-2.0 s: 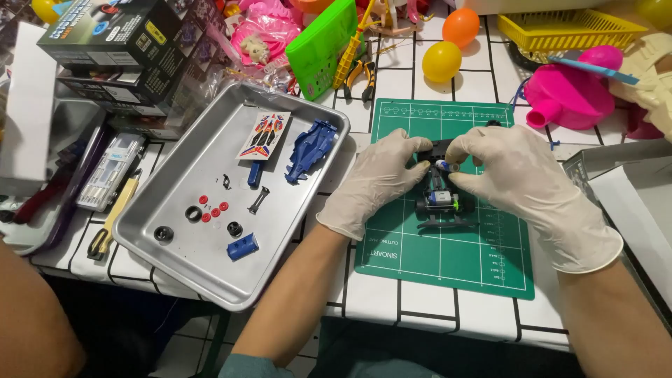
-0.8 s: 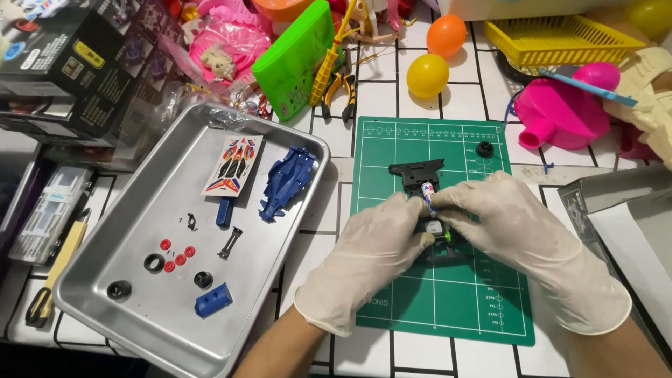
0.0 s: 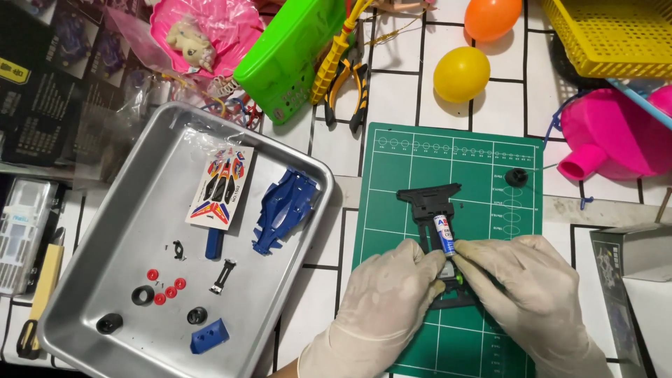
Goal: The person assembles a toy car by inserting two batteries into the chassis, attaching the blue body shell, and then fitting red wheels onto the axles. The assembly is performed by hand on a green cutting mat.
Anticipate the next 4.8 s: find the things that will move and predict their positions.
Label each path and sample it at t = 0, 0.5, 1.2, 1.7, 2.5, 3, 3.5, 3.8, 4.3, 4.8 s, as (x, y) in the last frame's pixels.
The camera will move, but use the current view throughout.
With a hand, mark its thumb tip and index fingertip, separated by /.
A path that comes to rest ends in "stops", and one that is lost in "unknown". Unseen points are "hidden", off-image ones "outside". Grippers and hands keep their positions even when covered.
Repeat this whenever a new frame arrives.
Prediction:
left hand: (440, 282)/(435, 263) (441, 286)/(442, 253) (439, 283)/(430, 252) (440, 284)/(428, 238) (443, 285)/(432, 245) (439, 283)/(434, 240) (426, 249)/(417, 214) (406, 240)/(423, 191) (406, 245)/(395, 208) (416, 250)/(408, 232)
right hand: (457, 257)/(458, 248) (458, 254)/(458, 246) (454, 253)/(451, 253) (464, 246)/(449, 251) (460, 255)/(440, 251) (469, 252)/(444, 252) (479, 253)/(450, 248) (503, 258)/(476, 251) stops

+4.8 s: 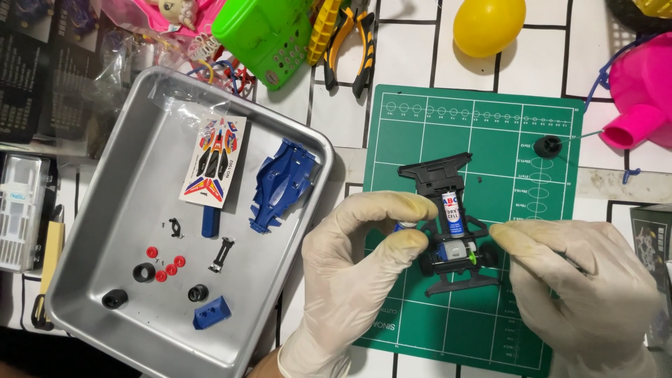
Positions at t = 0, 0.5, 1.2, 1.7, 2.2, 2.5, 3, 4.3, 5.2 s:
blue and white AA battery: (405, 226) (433, 231) (451, 249) (456, 238) (439, 218) stops
left hand: (424, 237)/(416, 215) (441, 247)/(444, 214) (446, 230)/(443, 216) (444, 236)/(448, 214) (426, 254)/(413, 236) (447, 272)/(412, 241) (439, 261)/(415, 244) (427, 257)/(420, 262) (434, 270)/(420, 260)
right hand: (527, 241)/(501, 233) (524, 238)/(499, 234) (460, 261)/(464, 251) (465, 268)/(460, 262) (456, 240)/(451, 230) (450, 233)/(440, 226) (459, 228)/(449, 235) (448, 235)/(444, 232) (449, 233)/(446, 235)

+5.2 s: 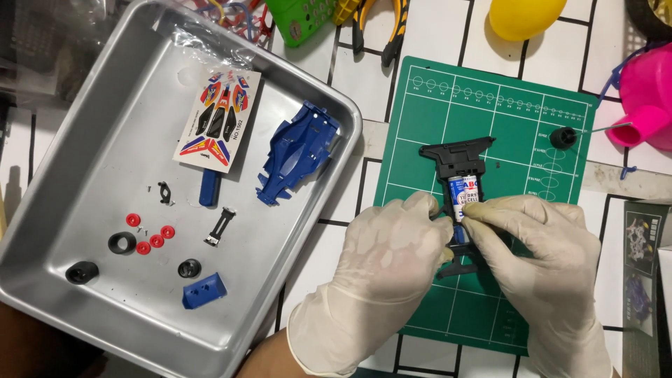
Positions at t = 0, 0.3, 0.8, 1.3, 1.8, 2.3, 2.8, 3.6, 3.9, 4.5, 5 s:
black toy car chassis: (461, 206) (462, 205) (465, 209) (500, 216) (508, 227) (508, 230) (509, 232) (515, 244) stops
blue and white AA battery: (472, 192) (472, 192) (474, 195) (507, 205) (509, 220) (511, 218) (512, 218) (518, 237) stops
blue and white AA battery: (458, 197) (459, 198) (461, 200) (496, 207) (499, 220) (499, 218) (499, 217) (504, 235) stops
left hand: (447, 251)/(434, 241) (450, 253)/(435, 241) (464, 242)/(446, 222) (504, 238)/(480, 187) (520, 232)/(505, 226) (525, 240)/(513, 220) (527, 232)/(514, 223) (538, 252)/(521, 239) (537, 252)/(520, 242) (538, 252)/(521, 239) (537, 254)/(518, 243)
right hand: (470, 214)/(469, 216) (468, 216)/(468, 211) (470, 210)/(483, 194) (503, 229)/(571, 138) (498, 243)/(610, 135) (499, 250)/(623, 133) (524, 247)/(594, 140) (549, 218)/(566, 147) (547, 216)/(564, 148) (547, 216)/(562, 148) (553, 218)/(566, 150)

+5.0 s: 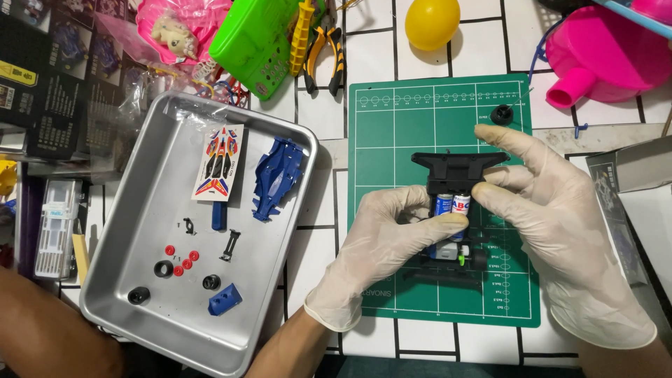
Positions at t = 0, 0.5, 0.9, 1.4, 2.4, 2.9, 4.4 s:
left hand: (464, 220)/(457, 217) (463, 221)/(445, 226) (463, 220)/(443, 226) (464, 220)/(438, 232) (461, 229)/(435, 234) (461, 232)/(448, 228) (462, 224)/(431, 236)

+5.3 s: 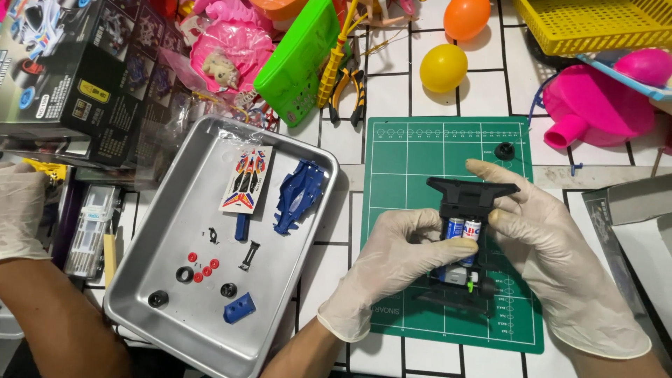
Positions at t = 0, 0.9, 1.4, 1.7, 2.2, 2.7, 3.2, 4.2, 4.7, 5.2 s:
left hand: (474, 243)/(450, 252) (477, 243)/(466, 248) (481, 243)/(470, 250) (481, 242)/(464, 254) (481, 243)/(464, 256) (480, 243)/(466, 253) (483, 246)/(469, 254) (483, 247)/(475, 251) (483, 246)/(476, 248) (486, 245)/(467, 257)
right hand: (490, 215)/(470, 164) (473, 220)/(479, 162) (479, 218)/(494, 156) (474, 220)/(487, 159) (475, 221)/(489, 163) (475, 221)/(488, 164) (479, 220)/(493, 160) (478, 221)/(485, 167) (477, 221)/(483, 168) (489, 220)/(488, 159)

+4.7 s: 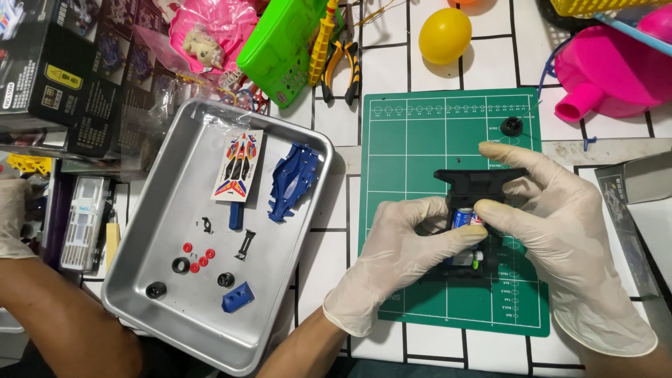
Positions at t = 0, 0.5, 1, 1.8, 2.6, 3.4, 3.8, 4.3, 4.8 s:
black toy car chassis: (467, 228) (471, 225) (462, 217) (460, 215) (445, 204) (438, 218) (435, 182) (446, 113) (443, 111)
blue and white AA battery: (476, 223) (480, 221) (471, 213) (469, 211) (452, 197) (446, 204) (442, 169) (454, 96) (451, 100)
blue and white AA battery: (461, 223) (463, 220) (453, 213) (451, 211) (434, 198) (429, 205) (423, 171) (439, 97) (436, 100)
black wheel with metal axle: (511, 126) (511, 126) (511, 126) (511, 126) (511, 126) (501, 118) (470, 89) (517, 74) (502, 80)
left hand: (483, 231)/(476, 232) (486, 231)/(466, 243) (478, 225)/(469, 218) (476, 224)/(471, 214) (457, 206)/(452, 188) (453, 212)/(437, 220) (444, 176)/(446, 163) (473, 101)/(465, 92) (470, 106)/(459, 88)
right hand: (477, 203)/(485, 145) (490, 203)/(490, 135) (496, 188)/(480, 142) (490, 191)/(481, 169) (486, 195)/(474, 168) (490, 156)/(501, 114) (485, 87)/(476, 68) (507, 92)/(515, 52) (504, 95)/(508, 65)

